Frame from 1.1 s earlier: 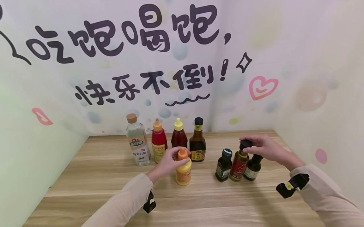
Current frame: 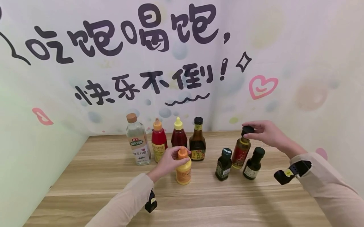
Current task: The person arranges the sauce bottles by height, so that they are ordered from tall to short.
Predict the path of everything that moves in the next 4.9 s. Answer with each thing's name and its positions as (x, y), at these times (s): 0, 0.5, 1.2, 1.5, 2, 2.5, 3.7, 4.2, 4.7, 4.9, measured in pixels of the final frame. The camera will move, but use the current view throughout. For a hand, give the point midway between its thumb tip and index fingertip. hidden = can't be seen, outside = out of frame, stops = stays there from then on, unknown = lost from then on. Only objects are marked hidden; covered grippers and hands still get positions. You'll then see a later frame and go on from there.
red-label oil bottle with black cap: (242, 149) (230, 140) (214, 140) (213, 141) (212, 142) (216, 139) stops
right hand: (242, 130) (230, 121) (215, 123) (213, 124) (212, 125) (213, 124) (248, 131) (254, 140) (253, 149) (253, 150)

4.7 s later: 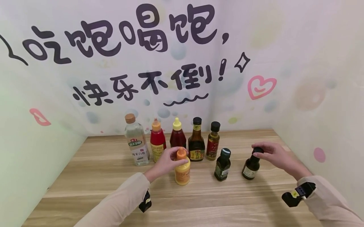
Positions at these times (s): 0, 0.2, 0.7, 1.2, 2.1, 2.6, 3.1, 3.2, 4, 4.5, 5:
yellow squeeze bottle with orange cap: (182, 170) (182, 170) (182, 170) (182, 170) (198, 162) (205, 157) (210, 154) (211, 153) (216, 152) (225, 148) (229, 145)
left hand: (187, 155) (187, 155) (187, 155) (186, 154) (203, 145) (211, 142) (216, 139) (216, 138) (222, 138) (232, 139) (234, 136)

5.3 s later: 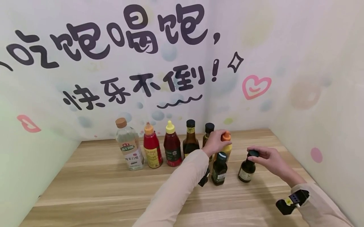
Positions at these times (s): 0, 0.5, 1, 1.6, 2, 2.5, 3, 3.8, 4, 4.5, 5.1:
left hand: (230, 138) (230, 136) (229, 136) (230, 135) (230, 135) (230, 134) (229, 135) (228, 146) (226, 152) (224, 159) (223, 159)

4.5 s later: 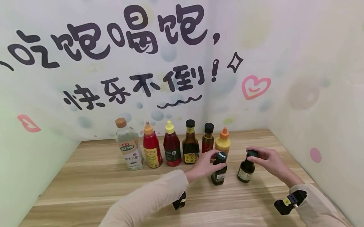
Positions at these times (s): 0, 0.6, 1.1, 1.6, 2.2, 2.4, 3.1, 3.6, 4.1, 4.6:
square dark bottle with teal cap: (219, 170) (219, 170) (219, 170) (222, 170) (229, 160) (232, 157) (237, 154) (238, 152) stops
left hand: (224, 159) (223, 159) (222, 159) (225, 156) (234, 148) (236, 147) (242, 146) (242, 144) (242, 142) (242, 140)

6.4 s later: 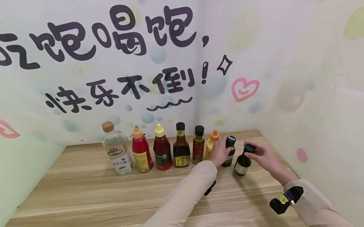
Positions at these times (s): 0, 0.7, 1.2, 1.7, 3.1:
round dark bottle with white label: (243, 161) (242, 154) stops
right hand: (243, 147) (242, 141) (241, 140) (241, 139) (242, 136)

